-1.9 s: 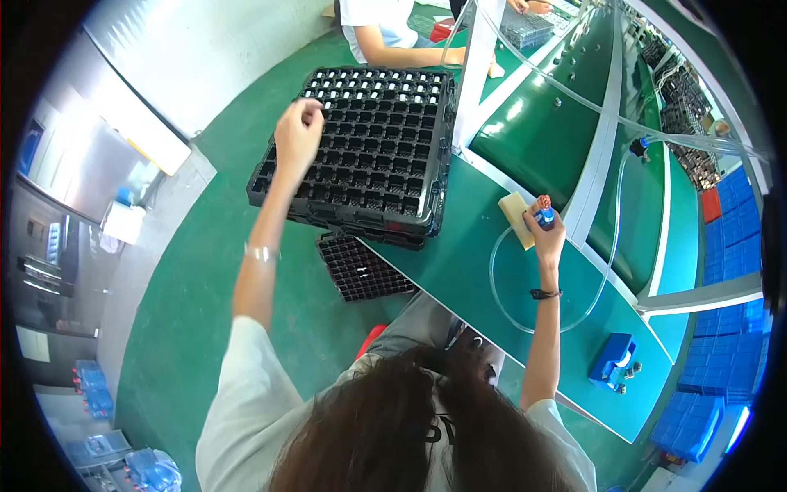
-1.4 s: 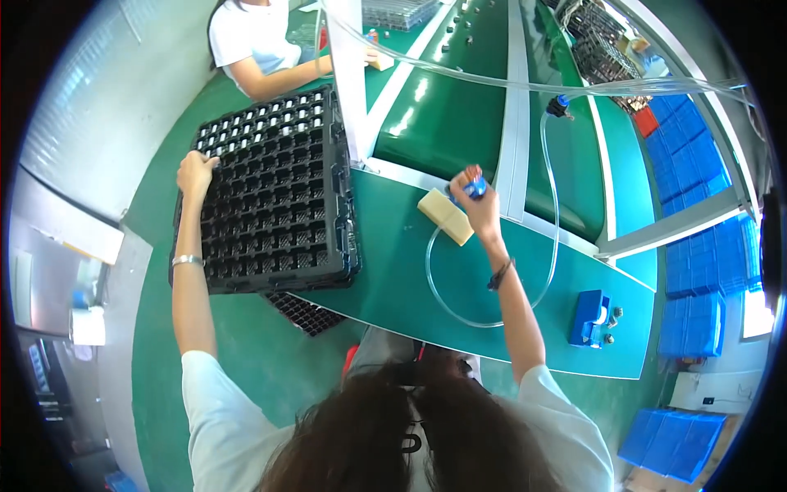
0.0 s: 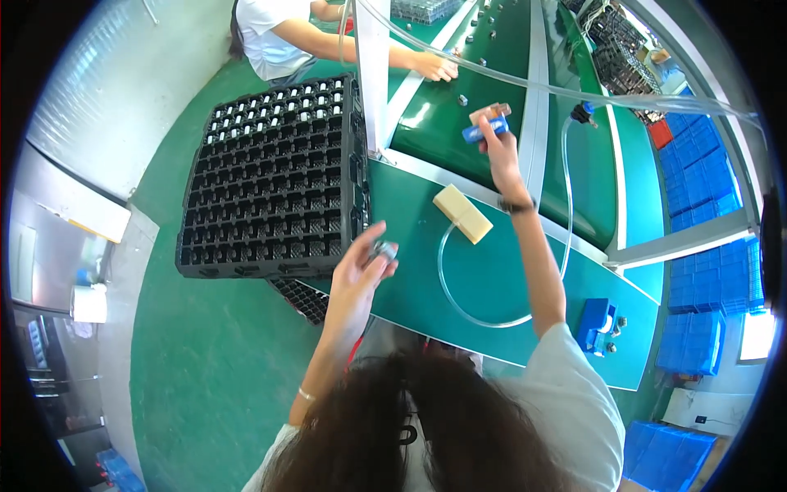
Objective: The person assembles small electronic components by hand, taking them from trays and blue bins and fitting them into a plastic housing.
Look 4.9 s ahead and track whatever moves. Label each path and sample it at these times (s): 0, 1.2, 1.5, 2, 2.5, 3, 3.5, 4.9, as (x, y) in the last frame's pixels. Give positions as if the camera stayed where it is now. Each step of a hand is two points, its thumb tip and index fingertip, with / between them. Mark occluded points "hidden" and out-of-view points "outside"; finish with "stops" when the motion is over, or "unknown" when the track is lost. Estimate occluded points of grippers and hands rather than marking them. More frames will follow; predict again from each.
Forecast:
blue and orange handheld tester: (488, 123) (501, 283) (499, 269) (479, 199) (479, 202) (474, 201) (471, 199) (470, 195)
small gray pod cartridge: (386, 251) (469, 298) (469, 277) hidden hidden hidden hidden hidden
small gray pod cartridge: hidden hidden hidden hidden hidden hidden (308, 94) (397, 347)
left hand: (385, 260)/(386, 231) (462, 295)/(465, 270) (457, 274)/(457, 249) (324, 282)/(347, 264) (309, 108)/(307, 102) (313, 108)/(302, 104) (305, 89)/(302, 89) (385, 344)/(402, 332)
right hand: (484, 119)/(479, 128) (495, 289)/(486, 271) (496, 272)/(488, 249) (464, 205)/(478, 194) (465, 208)/(480, 201) (463, 214)/(477, 201) (462, 212)/(469, 193) (459, 205)/(479, 192)

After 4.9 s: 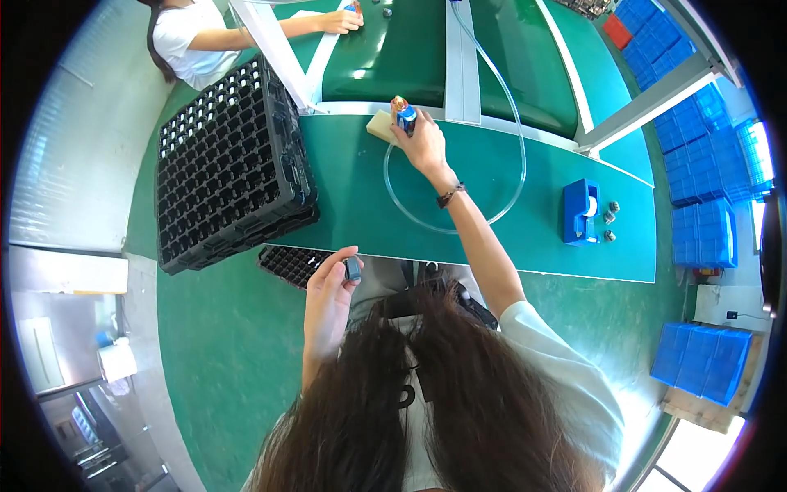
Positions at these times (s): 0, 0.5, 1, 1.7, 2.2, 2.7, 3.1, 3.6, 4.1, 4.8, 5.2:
blue and orange handheld tester: (403, 116) (413, 114) (397, 40) (400, 31) (408, 121) (430, 190) (433, 198) (444, 200) (440, 209) (430, 130) (414, 114)
small gray pod cartridge: (352, 268) (347, 232) (333, 220) (338, 224) (336, 183) (396, 204) (402, 215) (405, 216) (408, 220) (410, 142) hidden
left hand: (337, 267)/(353, 252) (327, 236)/(337, 211) (335, 227)/(336, 205) (339, 225)/(339, 205) (336, 186)/(335, 164) (395, 213)/(378, 178) (397, 223)/(388, 189) (404, 226)/(396, 190) (409, 230)/(397, 193) (367, 188)/(353, 167) (355, 223)/(353, 204)
right hand: (394, 128)/(412, 111) (402, 126)/(416, 111) (384, 48)/(398, 46) (387, 34)/(401, 29) (414, 102)/(396, 115) (438, 180)/(414, 182) (448, 185)/(425, 188) (454, 186)/(436, 185) (445, 202)/(426, 200) (418, 138)/(421, 129) (401, 127)/(415, 112)

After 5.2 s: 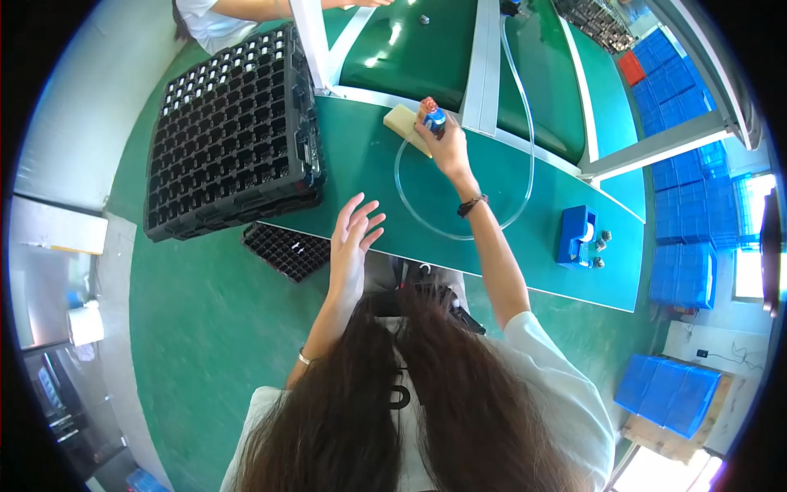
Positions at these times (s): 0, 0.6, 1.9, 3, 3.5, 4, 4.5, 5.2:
blue and orange handheld tester: (433, 116) (423, 115) (425, 117) (441, 72) (425, 36) (434, 27) (439, 111) (442, 200)
small gray pod cartridge: hidden hidden hidden hidden hidden (243, 53) (361, 158) (412, 205)
right hand: (419, 126)/(434, 114) (411, 124)/(425, 122) (413, 124)/(429, 123) (428, 71)/(431, 73) (412, 36)/(424, 34) (421, 23)/(430, 15) (450, 98)/(431, 99) (448, 197)/(428, 192)

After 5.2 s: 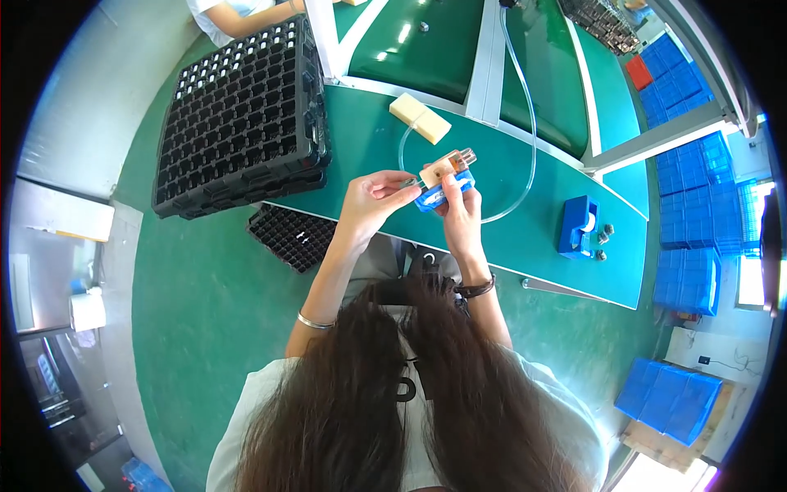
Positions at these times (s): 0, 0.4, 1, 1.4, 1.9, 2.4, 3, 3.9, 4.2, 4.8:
blue and orange handheld tester: (444, 180) (444, 181) (450, 152) (438, 106) (428, 102) (427, 99) (430, 102) (431, 102) (431, 101) (439, 100)
small gray pod cartridge: (414, 183) (414, 184) (422, 157) hidden hidden hidden hidden hidden hidden hidden
left hand: (414, 190)/(415, 179) (414, 191)/(415, 182) (416, 164)/(396, 140) (368, 175)/(378, 166) (359, 187)/(380, 181) unknown
right hand: (449, 176)/(431, 172) (446, 176)/(430, 176) (448, 149)/(438, 145) (425, 112)/(437, 108) (413, 108)/(430, 108) (412, 105)/(428, 105) (415, 108)/(433, 109) (414, 110)/(431, 110) (416, 107)/(432, 105) (424, 108)/(439, 104)

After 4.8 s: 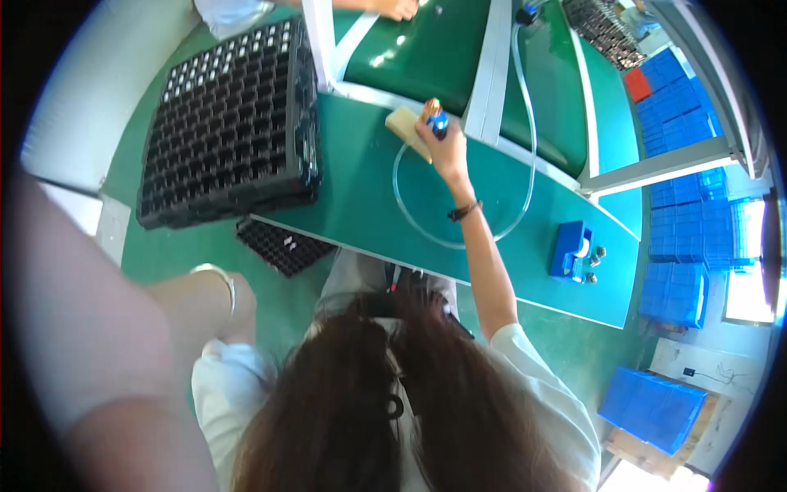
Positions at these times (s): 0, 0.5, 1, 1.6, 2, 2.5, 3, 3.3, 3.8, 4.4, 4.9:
blue and orange handheld tester: (435, 118) (431, 126) (428, 40) (432, 39) (443, 33) (459, 75) (464, 145) (463, 172) (451, 200) (452, 211) (459, 214)
small gray pod cartridge: hidden hidden hidden hidden (230, 75) (231, 70) (324, 119) (396, 176) (415, 197) (414, 209) (416, 214)
left hand: (159, 359)/(103, 363) (87, 240)/(43, 202) (93, 79)/(100, 32) (234, 75)/(224, 74) (230, 76)/(219, 67) (233, 72)/(221, 75) (319, 105)/(333, 111) (388, 169)/(398, 173) (413, 201)/(413, 188) (413, 217)/(414, 202) (419, 224)/(418, 206)
right hand: (419, 127)/(435, 122) (418, 130)/(430, 126) (414, 44)/(426, 50) (421, 38)/(433, 41) (431, 28)/(444, 25) (449, 72)/(445, 73) (462, 140)/(448, 140) (463, 170)/(447, 167) (449, 198)/(435, 187) (445, 215)/(434, 194) (454, 218)/(448, 193)

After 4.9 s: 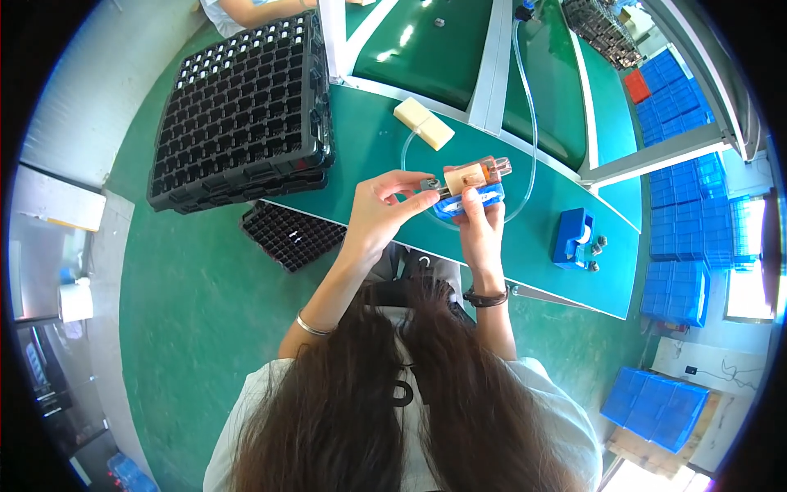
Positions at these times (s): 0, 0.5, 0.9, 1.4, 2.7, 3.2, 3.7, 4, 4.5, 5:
blue and orange handheld tester: (470, 187) (467, 194) (461, 181) (442, 114) (433, 109) (427, 103) (440, 112) (440, 116) (452, 51) (443, 39)
left hand: (432, 195)/(430, 180) (433, 196)/(432, 180) (429, 183)/(427, 167) (377, 179)/(390, 175) (352, 203)/(374, 199) (337, 201)/(360, 195) (272, 49)/(271, 46) (302, 41)/(289, 38) (294, 43)/(286, 36) (289, 31)/(286, 35)
right hand: (465, 189)/(458, 169) (460, 196)/(459, 173) (453, 182)/(448, 164) (428, 121)/(440, 115) (417, 116)/(435, 119) (415, 112)/(430, 111) (423, 119)/(442, 117) (426, 120)/(444, 122) (440, 51)/(447, 60) (433, 37)/(443, 36)

